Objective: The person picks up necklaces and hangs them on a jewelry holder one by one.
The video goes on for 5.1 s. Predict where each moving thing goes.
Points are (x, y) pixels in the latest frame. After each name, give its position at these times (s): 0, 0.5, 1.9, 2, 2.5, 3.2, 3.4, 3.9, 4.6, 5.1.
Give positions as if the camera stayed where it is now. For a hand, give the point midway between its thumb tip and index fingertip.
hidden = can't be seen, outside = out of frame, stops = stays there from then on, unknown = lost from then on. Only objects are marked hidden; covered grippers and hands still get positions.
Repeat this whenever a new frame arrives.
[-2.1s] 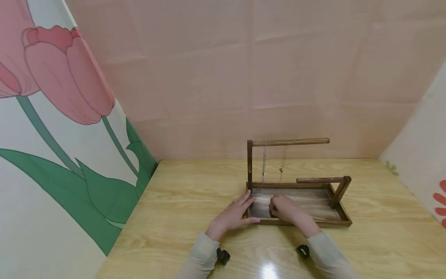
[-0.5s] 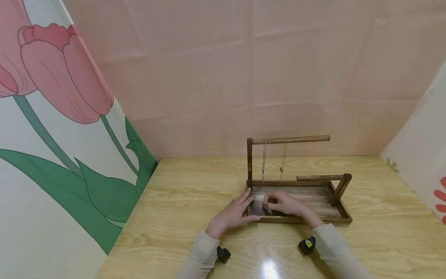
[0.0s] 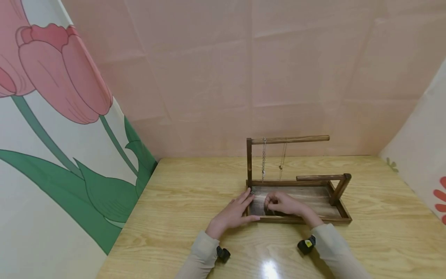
thin silver chain necklace: (260, 198) (260, 197) (260, 196) (260, 196) (261, 195) (261, 192) (261, 190) (266, 187) (272, 184) (276, 178)
right hand: (274, 207) (273, 200) (274, 190) (274, 190) (276, 183) (278, 175) (278, 173) (282, 167) (283, 160) (288, 156)

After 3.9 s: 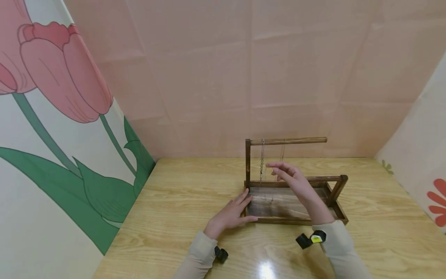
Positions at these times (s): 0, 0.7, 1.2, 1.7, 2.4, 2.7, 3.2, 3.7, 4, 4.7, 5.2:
thin silver chain necklace: (265, 188) (270, 184) (275, 179) (280, 174) (286, 169) (289, 167) (293, 165) (296, 165) (298, 164) (304, 162) (309, 162)
right hand: (280, 167) (282, 160) (286, 157) (290, 151) (298, 149) (301, 148) (306, 146) (310, 146) (313, 145) (318, 144) (323, 143)

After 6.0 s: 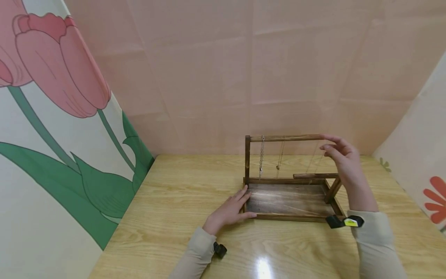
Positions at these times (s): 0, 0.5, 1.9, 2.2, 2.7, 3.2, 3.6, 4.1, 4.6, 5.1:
thin silver chain necklace: (315, 159) (321, 158) (319, 155) (316, 154) (311, 154) (306, 155) (304, 157) stops
right hand: (332, 141) (337, 139) (335, 132) (331, 132) (324, 135) (319, 136) (317, 140) (315, 142) (317, 146) (316, 151)

